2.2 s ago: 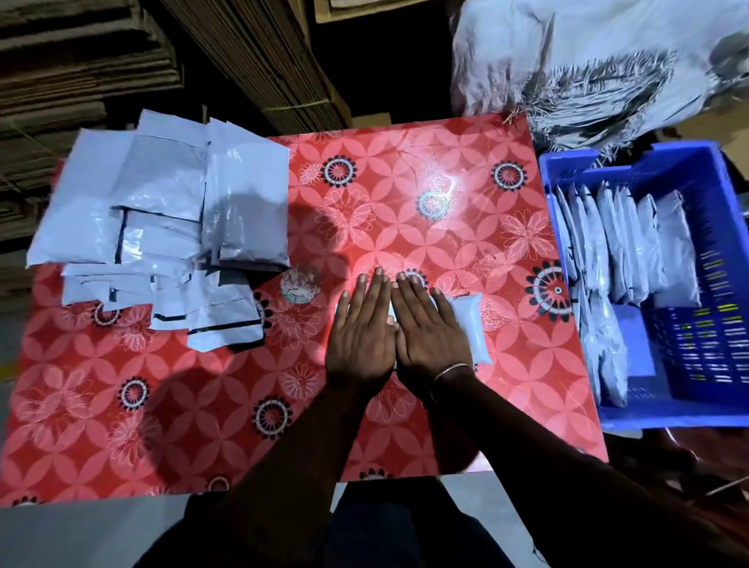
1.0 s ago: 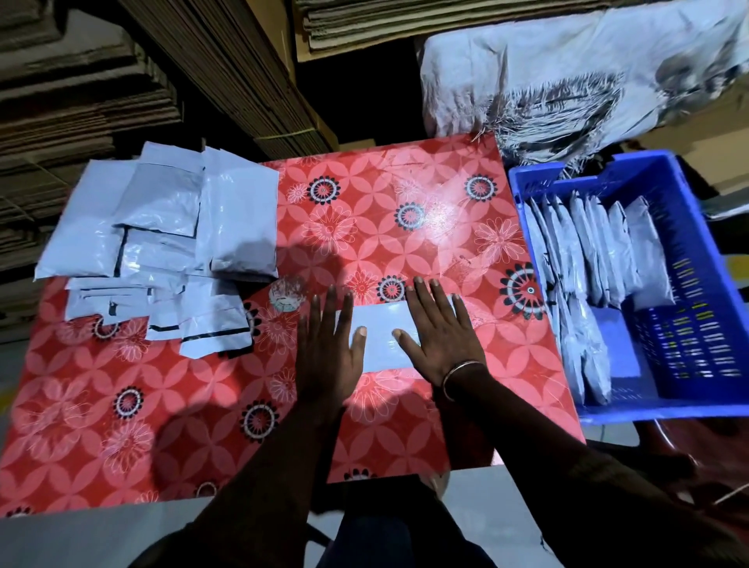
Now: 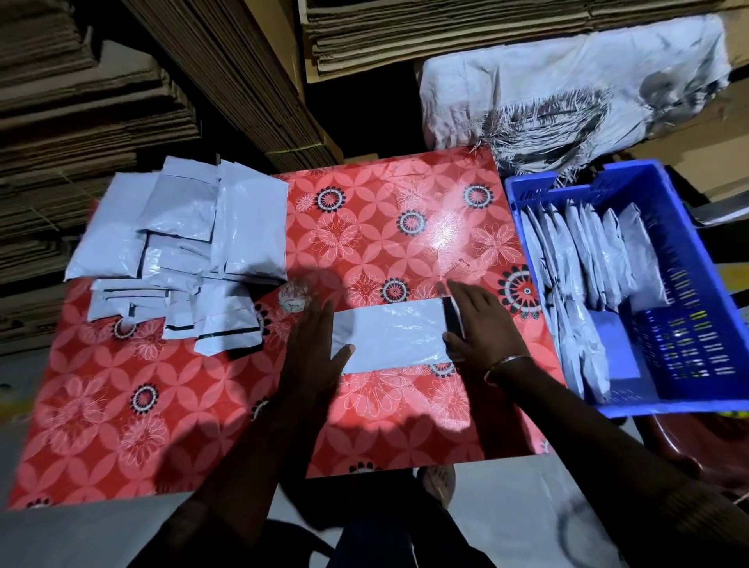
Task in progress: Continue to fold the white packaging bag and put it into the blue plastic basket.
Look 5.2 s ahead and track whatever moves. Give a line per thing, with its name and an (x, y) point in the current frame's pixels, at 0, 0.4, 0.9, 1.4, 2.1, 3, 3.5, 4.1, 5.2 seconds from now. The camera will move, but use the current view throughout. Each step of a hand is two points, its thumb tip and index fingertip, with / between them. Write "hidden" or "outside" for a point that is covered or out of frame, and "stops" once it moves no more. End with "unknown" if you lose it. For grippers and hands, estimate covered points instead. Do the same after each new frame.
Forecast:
white plastic packaging bag: (396, 335) (399, 328) (398, 294) (401, 290) (397, 285) (402, 295) (401, 297) (400, 298) (518, 309)
left hand: (350, 346)/(328, 304) (354, 323)/(346, 319) (339, 333)/(356, 317) (376, 289)/(373, 263) (380, 291)/(372, 256) (374, 298)/(357, 267) (355, 316)/(332, 285) (365, 293)/(349, 275) (511, 317)/(506, 312)
right hand: (446, 337)/(453, 285) (455, 307)/(453, 293) (453, 315)/(453, 304) (394, 287)/(396, 259) (393, 288)/(395, 256) (400, 296)/(410, 262) (448, 296)/(464, 261) (454, 305)/(448, 303) (530, 311)/(526, 298)

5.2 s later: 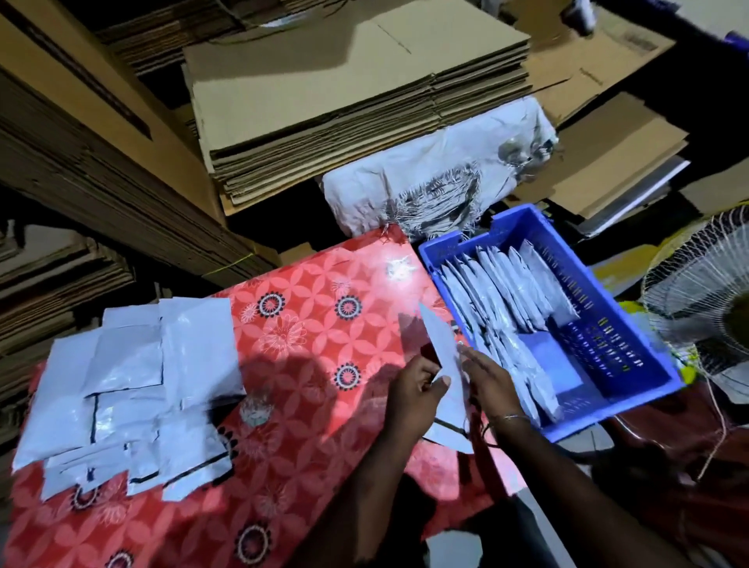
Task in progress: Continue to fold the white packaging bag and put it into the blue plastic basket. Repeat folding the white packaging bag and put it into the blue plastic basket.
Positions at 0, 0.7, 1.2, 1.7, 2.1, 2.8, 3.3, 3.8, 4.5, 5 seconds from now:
white plastic packaging bag: (446, 377) (536, 362) (537, 364) (535, 372) (541, 361) (538, 368) stops
white plastic packaging bag: (208, 351) (208, 351) (208, 351) (208, 351) (208, 351) (208, 351) (208, 348) (222, 344) (278, 346) (384, 407)
left hand: (447, 381)/(440, 378) (546, 372)/(540, 374) (540, 366)/(526, 349) (536, 344)/(521, 336) (532, 343)/(526, 339) (353, 427)/(355, 422) (222, 425)/(219, 414) (217, 414)/(212, 402) (237, 409)/(231, 391) (330, 439)/(328, 429)
right hand: (463, 367)/(457, 356) (546, 359)/(543, 356) (546, 361)/(546, 368) (542, 352)/(533, 351) (542, 345)/(536, 351) (370, 388)/(365, 386) (204, 329)/(201, 309) (200, 301)/(197, 296) (297, 300)/(296, 287) (436, 392)/(430, 363)

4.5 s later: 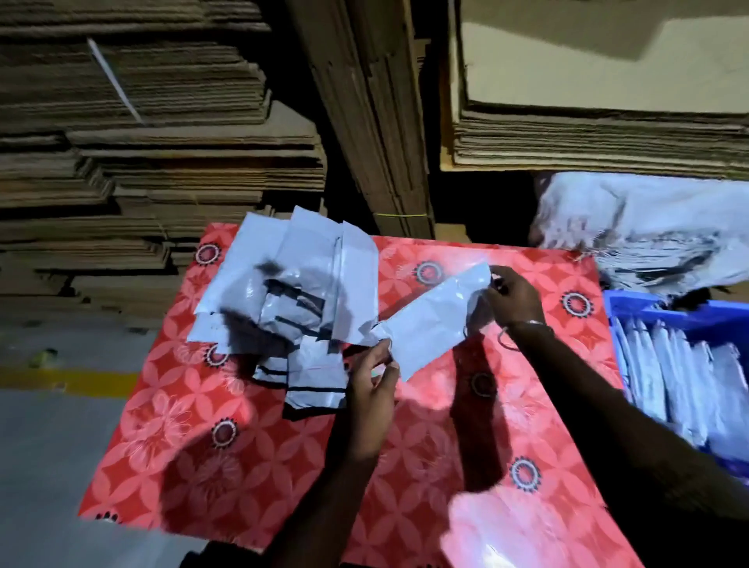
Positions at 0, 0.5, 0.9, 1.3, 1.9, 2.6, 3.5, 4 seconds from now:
white plastic packaging bag: (433, 320) (510, 437) (510, 446) (515, 449) (506, 447) stops
left hand: (396, 365)/(393, 344) (461, 441)/(458, 428) (473, 456)/(455, 435) (507, 473)/(502, 429) (500, 463)/(497, 423) (497, 466)/(498, 423) (456, 455)/(446, 420) (472, 444)/(459, 422)
right hand: (485, 289)/(484, 274) (590, 460)/(594, 426) (589, 478)/(587, 448) (529, 461)/(525, 424) (508, 464)/(502, 422) (517, 463)/(524, 422) (586, 473)/(591, 444) (582, 456)/(586, 444)

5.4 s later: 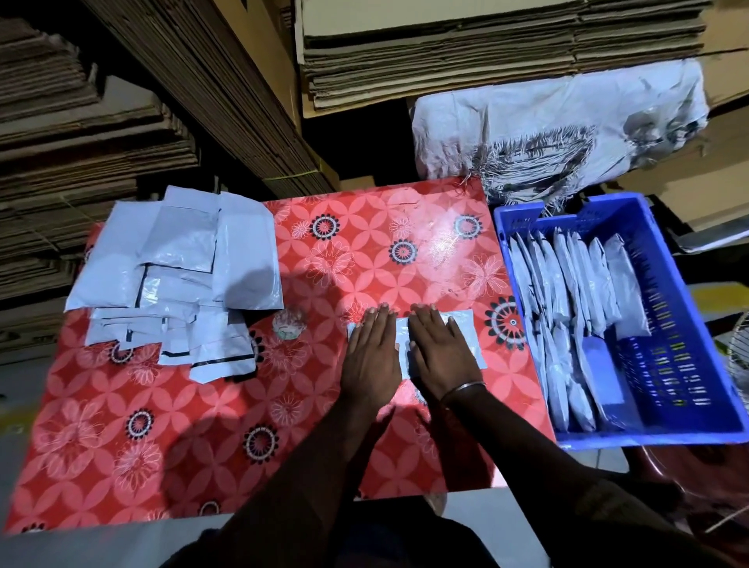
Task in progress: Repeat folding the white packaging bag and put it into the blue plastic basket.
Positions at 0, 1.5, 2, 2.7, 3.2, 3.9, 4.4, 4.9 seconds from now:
white plastic packaging bag: (414, 345) (410, 339) (412, 346) (418, 361) (425, 356) (483, 377) (623, 367) (625, 354)
left hand: (391, 345)/(388, 313) (394, 349)/(391, 313) (380, 357)/(375, 325) (362, 362)/(349, 338) (390, 370)/(382, 328) (469, 381)/(465, 355) (596, 375)/(592, 362) (602, 384)/(607, 376)
right hand: (417, 343)/(414, 316) (408, 347)/(407, 313) (421, 355)/(430, 318) (450, 362)/(478, 322) (420, 387)/(438, 365) (484, 359)/(497, 347) (600, 364)/(600, 354) (590, 369)/(585, 358)

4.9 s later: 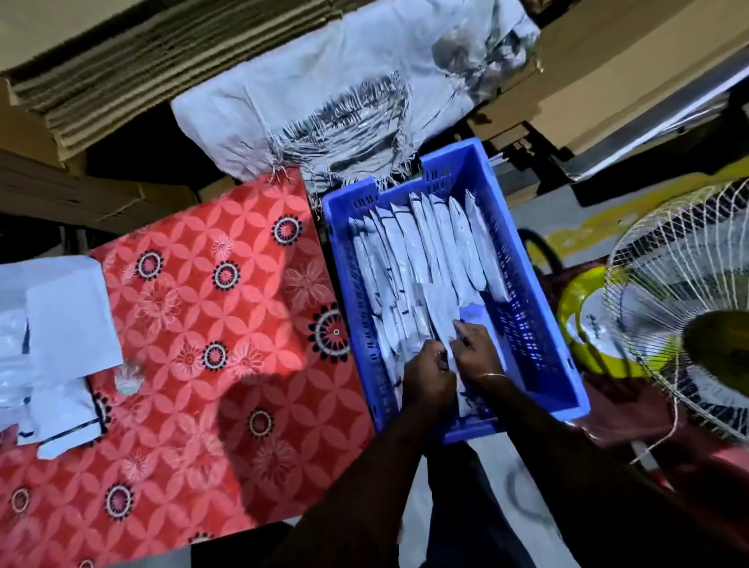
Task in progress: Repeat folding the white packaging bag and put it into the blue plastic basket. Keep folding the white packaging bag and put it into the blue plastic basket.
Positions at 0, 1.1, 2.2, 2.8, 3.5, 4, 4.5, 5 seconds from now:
white plastic packaging bag: (449, 345) (452, 356) (421, 374) stops
white plastic packaging bag: (75, 319) (75, 319) (75, 319) (76, 319) (82, 338) (207, 404) (211, 410) (229, 399)
left hand: (442, 376)/(444, 367) (440, 334)/(438, 324) (76, 444)/(87, 437) (70, 386)/(81, 379) (23, 404)/(37, 400) (129, 434)/(145, 428) (153, 421)/(150, 400) (196, 410)/(178, 378)
right hand: (454, 350)/(455, 335) (465, 331)/(458, 329) (71, 413)/(65, 419) (39, 270)/(25, 246) (69, 283)/(85, 283) (244, 372)/(245, 388) (207, 394)/(214, 371) (210, 405)/(203, 370)

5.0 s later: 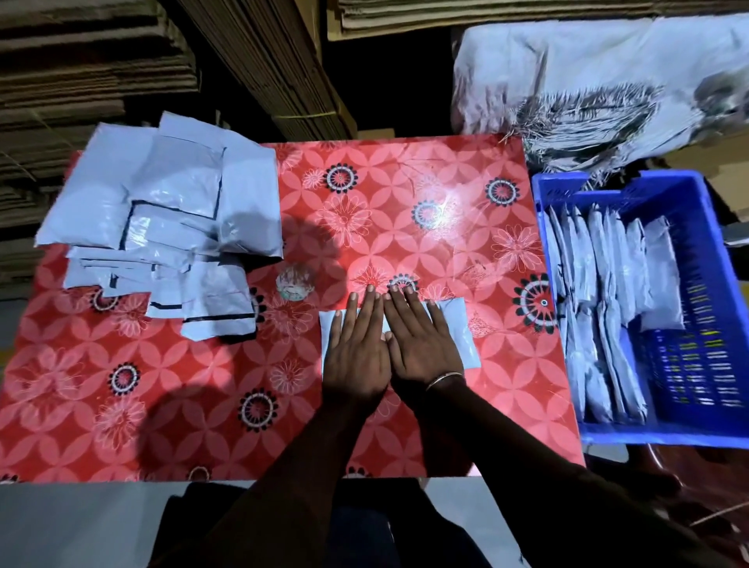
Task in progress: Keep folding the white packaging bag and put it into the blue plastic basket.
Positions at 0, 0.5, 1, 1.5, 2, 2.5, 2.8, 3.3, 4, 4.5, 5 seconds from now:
white plastic packaging bag: (398, 337) (398, 337) (393, 338) (394, 337) (397, 346) (399, 299) (401, 306) (404, 306) (402, 306) (402, 308) (397, 316)
left hand: (381, 335)/(375, 296) (382, 336)/(375, 296) (367, 346)/(346, 307) (335, 351)/(311, 316) (355, 350)/(348, 326) (334, 328)/(351, 319) (343, 341)/(361, 328) (385, 305)/(383, 268) (384, 308)/(375, 273) (354, 336)/(331, 294) (346, 356)/(324, 315)
right hand: (393, 335)/(392, 298) (393, 335)/(393, 296) (414, 340)/(429, 298) (452, 349)/(479, 299) (442, 347)/(446, 314) (444, 318)/(452, 310) (437, 333)/(440, 320) (400, 303)/(403, 269) (411, 310)/(422, 273) (463, 324)/(490, 289) (468, 327)/(493, 293)

